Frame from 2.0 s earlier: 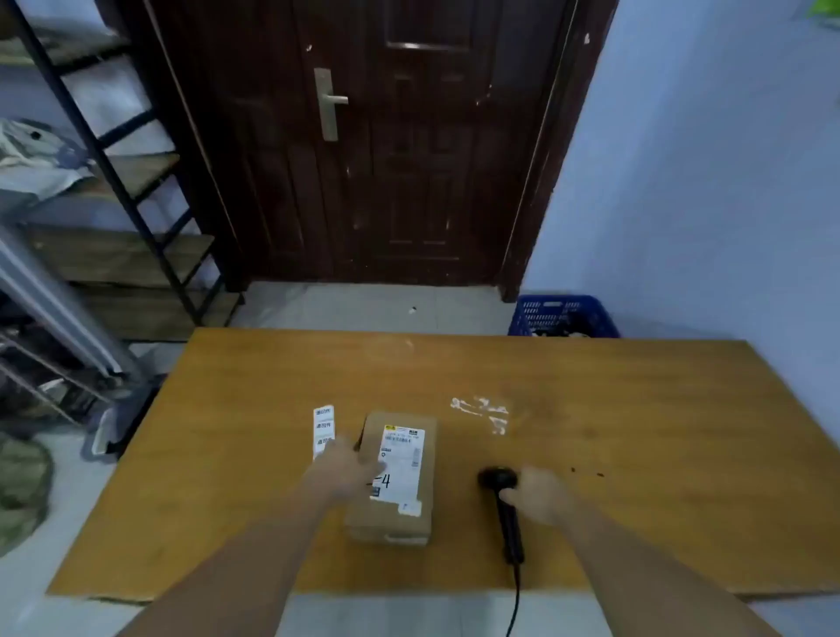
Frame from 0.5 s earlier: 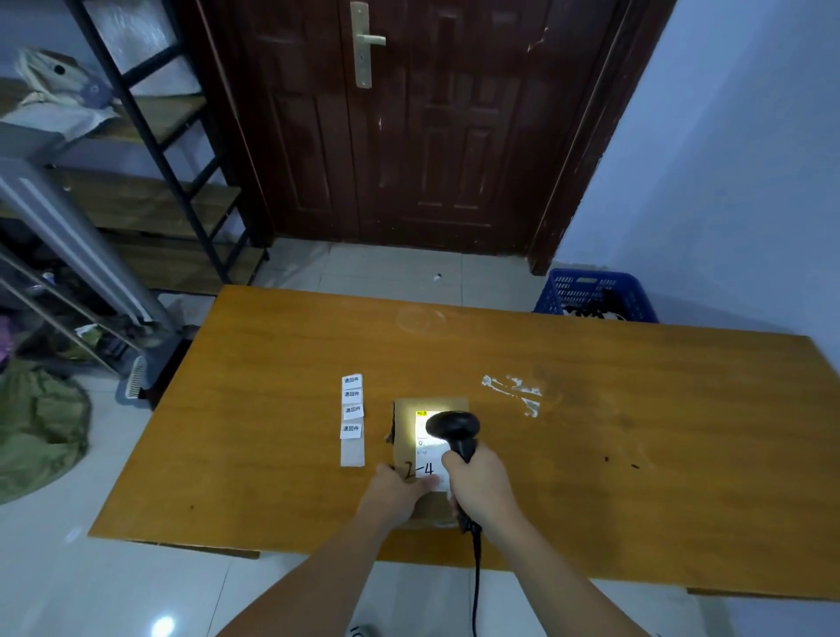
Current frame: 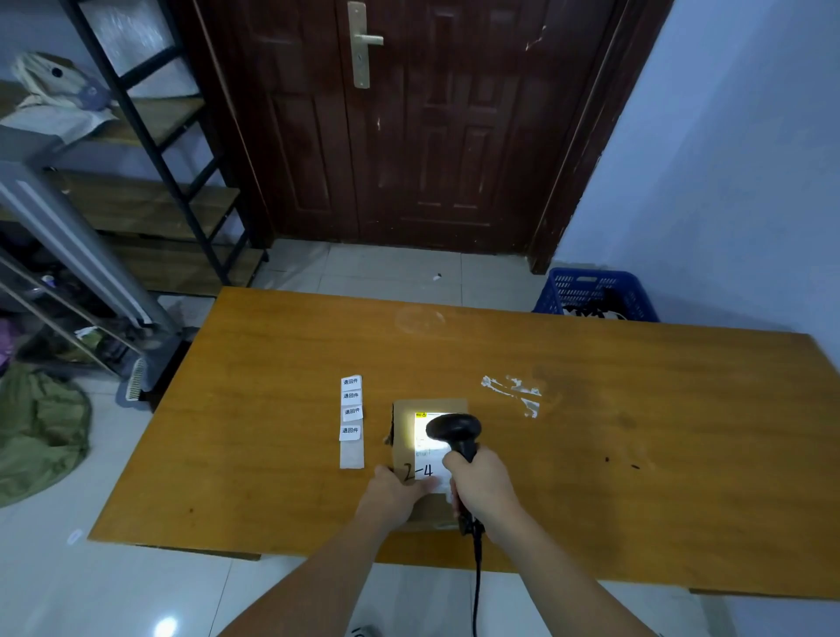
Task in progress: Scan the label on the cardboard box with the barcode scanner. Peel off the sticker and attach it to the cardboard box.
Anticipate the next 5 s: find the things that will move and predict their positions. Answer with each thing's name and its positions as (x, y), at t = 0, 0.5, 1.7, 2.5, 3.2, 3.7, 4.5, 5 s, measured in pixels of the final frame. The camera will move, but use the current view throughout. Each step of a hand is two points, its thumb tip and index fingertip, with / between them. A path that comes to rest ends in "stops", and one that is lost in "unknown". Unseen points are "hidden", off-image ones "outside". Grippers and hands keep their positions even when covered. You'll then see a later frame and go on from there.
black barcode scanner: (461, 458) (468, 456) (539, 502) (542, 481) stops
white sticker backing strip: (350, 422) (350, 422) (350, 422) (352, 423) (345, 410) (355, 423) (354, 431) (355, 441)
small white printed sticker: (350, 432) (350, 432) (350, 432) (351, 431) (353, 414) (363, 415) (365, 428) (361, 431)
left hand: (438, 475)/(396, 475) (437, 475)/(397, 474) (433, 478)/(402, 468) (351, 465)/(348, 480) (352, 438)/(353, 427) (359, 431)/(362, 425) (353, 411)/(362, 423) (341, 425)/(351, 427)
right hand: (449, 461)/(449, 469) (456, 457)/(459, 465) (523, 494)/(530, 507) (426, 427)/(431, 402) (371, 423)/(373, 419) (373, 418)/(370, 404) (366, 426)/(364, 421) (367, 429)/(368, 428)

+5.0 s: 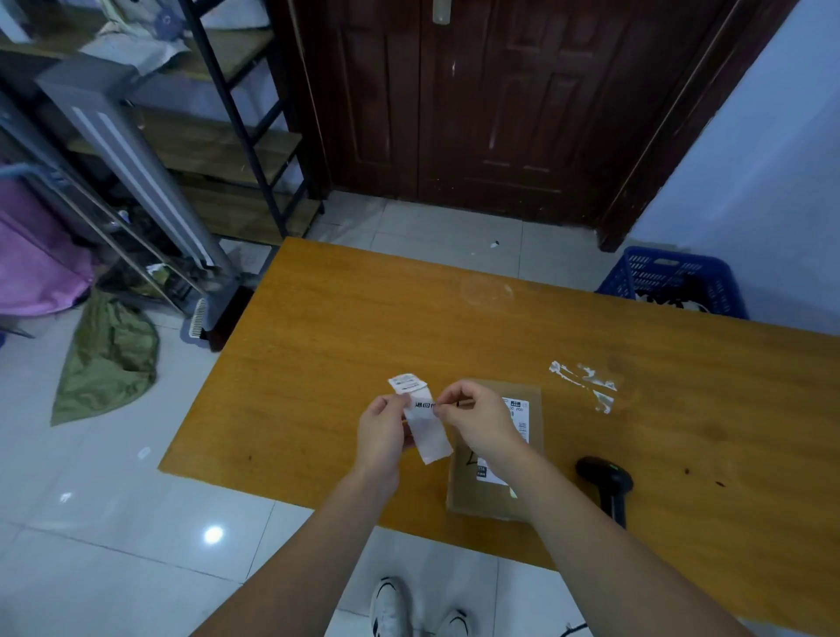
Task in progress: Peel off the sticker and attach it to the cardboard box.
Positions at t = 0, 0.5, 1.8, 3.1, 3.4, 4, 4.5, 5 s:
cardboard box: (496, 450) (496, 450) (496, 450) (496, 450) (496, 450) (496, 450) (498, 447) (516, 422)
white sticker backing strip: (421, 419) (385, 430) (384, 416) stops
small white printed sticker: (424, 407) (472, 408) (496, 385) (471, 385) (473, 387) (472, 386) (474, 386) (481, 358)
left hand: (405, 399)/(415, 402) (383, 416)/(383, 422) (490, 376)/(483, 380) (471, 376)/(462, 379) (471, 370)/(464, 378) (464, 384)/(463, 378) (482, 428)/(445, 426) (503, 430)/(479, 417)
right hand: (434, 407)/(436, 407) (483, 413)/(487, 411) (502, 386)/(511, 380) (477, 372)/(478, 377) (480, 374)/(480, 378) (483, 387)/(480, 373) (521, 437)/(545, 428) (535, 432)/(537, 415)

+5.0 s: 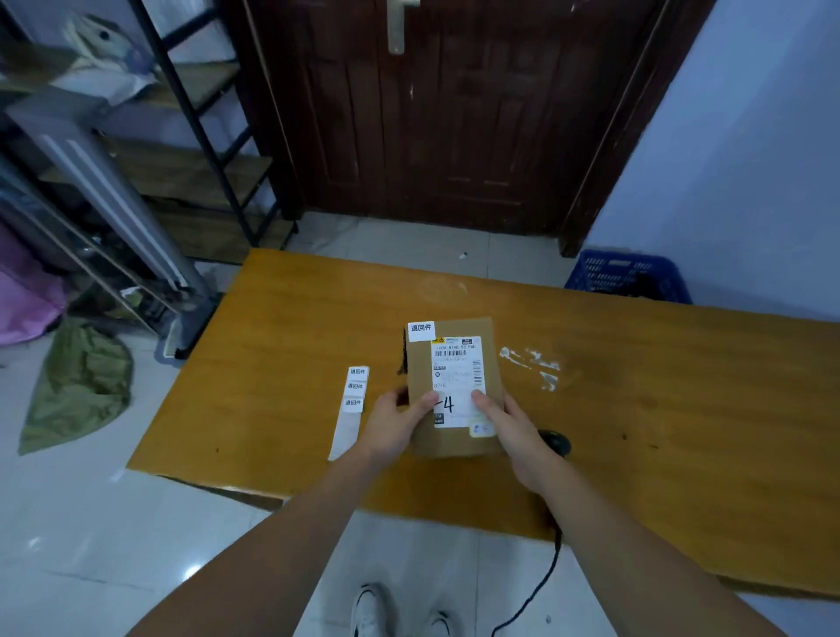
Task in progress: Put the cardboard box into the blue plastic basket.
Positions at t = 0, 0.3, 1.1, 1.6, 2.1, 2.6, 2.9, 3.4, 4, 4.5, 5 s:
cardboard box: (454, 386) (410, 291) outside outside outside outside outside outside outside outside outside
small white printed sticker: (421, 331) (363, 212) outside hidden outside outside outside outside outside outside outside
left hand: (440, 391)/(425, 387) (391, 299)/(361, 294) outside outside outside outside outside outside outside outside outside
right hand: (469, 392)/(475, 380) (430, 310)/(431, 297) outside outside outside outside outside outside outside outside outside

